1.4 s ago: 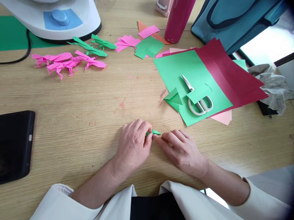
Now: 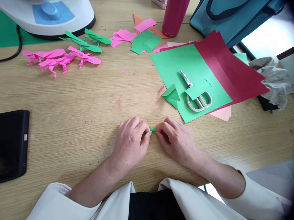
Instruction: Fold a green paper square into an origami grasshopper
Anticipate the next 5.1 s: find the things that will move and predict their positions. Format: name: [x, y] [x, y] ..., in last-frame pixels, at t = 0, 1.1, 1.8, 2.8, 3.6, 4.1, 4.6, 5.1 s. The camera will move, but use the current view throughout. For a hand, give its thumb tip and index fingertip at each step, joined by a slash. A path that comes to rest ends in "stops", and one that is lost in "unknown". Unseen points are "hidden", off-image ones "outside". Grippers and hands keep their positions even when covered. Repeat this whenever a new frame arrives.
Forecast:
small folded green paper: [152, 130] [150, 129] [150, 130] [150, 131] [144, 124] [143, 129] [147, 126] [147, 125]
left hand: [147, 131]/[147, 135] [147, 131]/[149, 129] [146, 131]/[149, 130] [145, 133]/[149, 127] [141, 128]/[139, 126] [143, 131]/[146, 126] [140, 129]/[144, 128] [141, 129]/[143, 129]
right hand: [159, 131]/[160, 135] [161, 143]/[153, 133] [164, 143]/[157, 134] [163, 146]/[157, 137] [149, 127]/[149, 128] [152, 128]/[147, 130] [147, 129]/[143, 126] [150, 127]/[146, 124]

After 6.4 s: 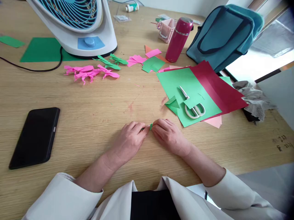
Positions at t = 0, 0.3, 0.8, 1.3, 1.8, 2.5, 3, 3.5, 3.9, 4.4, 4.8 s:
left hand: [144, 134]/[150, 129] [144, 131]/[146, 132] [144, 130]/[145, 133] [143, 129]/[144, 134] [142, 130]/[143, 133] [140, 131]/[146, 127] [142, 139]/[150, 129] [149, 141]/[150, 129] [150, 146]/[151, 129] [151, 148]/[151, 130] [152, 150]/[151, 131]
right hand: [153, 130]/[153, 134] [154, 129]/[153, 134] [154, 130]/[152, 134] [154, 129]/[152, 132] [155, 129]/[153, 130] [156, 130]/[150, 128] [155, 129]/[150, 128] [158, 128]/[153, 126] stops

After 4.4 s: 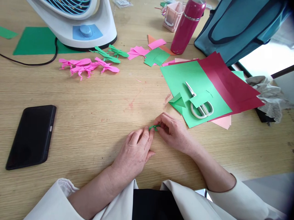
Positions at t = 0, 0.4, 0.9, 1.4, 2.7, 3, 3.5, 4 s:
small folded green paper: [154, 127] [154, 127] [154, 127] [153, 127] [155, 128] [156, 128] [156, 130] [167, 125]
left hand: [153, 149]/[153, 130] [154, 152]/[153, 132] [154, 152]/[154, 132] [154, 151]/[153, 131] [158, 153]/[153, 129] [148, 141]/[153, 130] [149, 133]/[147, 137] [166, 131]/[157, 138]
right hand: [161, 129]/[156, 128] [161, 129]/[156, 128] [161, 129]/[156, 128] [161, 129]/[155, 129] [160, 128]/[154, 128] [160, 129]/[155, 126] [160, 132]/[159, 131] [166, 130]/[166, 131]

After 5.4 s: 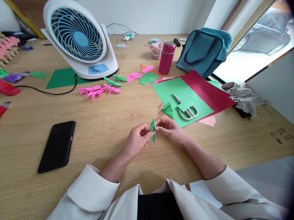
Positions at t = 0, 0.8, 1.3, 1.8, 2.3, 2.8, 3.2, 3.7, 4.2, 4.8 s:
small folded green paper: [153, 129] [151, 130] [148, 127] [148, 126] [149, 126] [150, 124] [150, 125] [149, 123] [148, 126] [153, 130]
left hand: [158, 132]/[150, 134] [153, 132]/[150, 135] [152, 128]/[147, 131] [153, 127]/[146, 129] [152, 128]/[147, 130] [150, 128]/[145, 134] [153, 130]/[149, 132] [153, 130]/[149, 129] [151, 129]/[145, 131] [155, 134]/[152, 135]
right hand: [155, 129]/[155, 127] [152, 128]/[155, 126] [151, 130]/[152, 131] [149, 132]/[152, 134] [148, 136]/[153, 137] [149, 134]/[154, 136] [150, 134]/[154, 137] [150, 133]/[155, 137] [148, 137]/[155, 139] [153, 126]/[156, 126]

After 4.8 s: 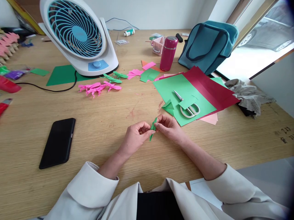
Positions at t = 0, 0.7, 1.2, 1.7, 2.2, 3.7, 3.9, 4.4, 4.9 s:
left hand: [155, 131]/[152, 133] [152, 130]/[147, 131] [149, 134]/[149, 134] [148, 133]/[150, 134] [145, 142]/[149, 137] stops
right hand: [154, 124]/[156, 124] [154, 123]/[158, 122] [157, 127]/[158, 129] [156, 131]/[157, 132] [155, 131]/[157, 131] [155, 131]/[158, 132] [158, 131]/[157, 132] [156, 132]/[156, 134] [155, 131]/[155, 134]

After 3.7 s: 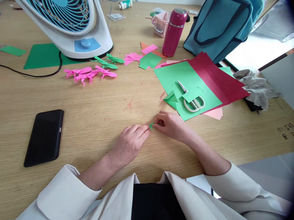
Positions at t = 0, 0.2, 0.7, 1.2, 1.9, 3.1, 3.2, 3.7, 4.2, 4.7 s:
right hand: [155, 125]/[158, 127] [158, 125]/[157, 127] [156, 126]/[156, 129] [155, 126]/[155, 129] [156, 133]/[158, 137] [159, 138]/[157, 136] [160, 138]/[157, 136] [159, 138]/[158, 137] [161, 139]/[158, 137] [163, 136]/[159, 131]

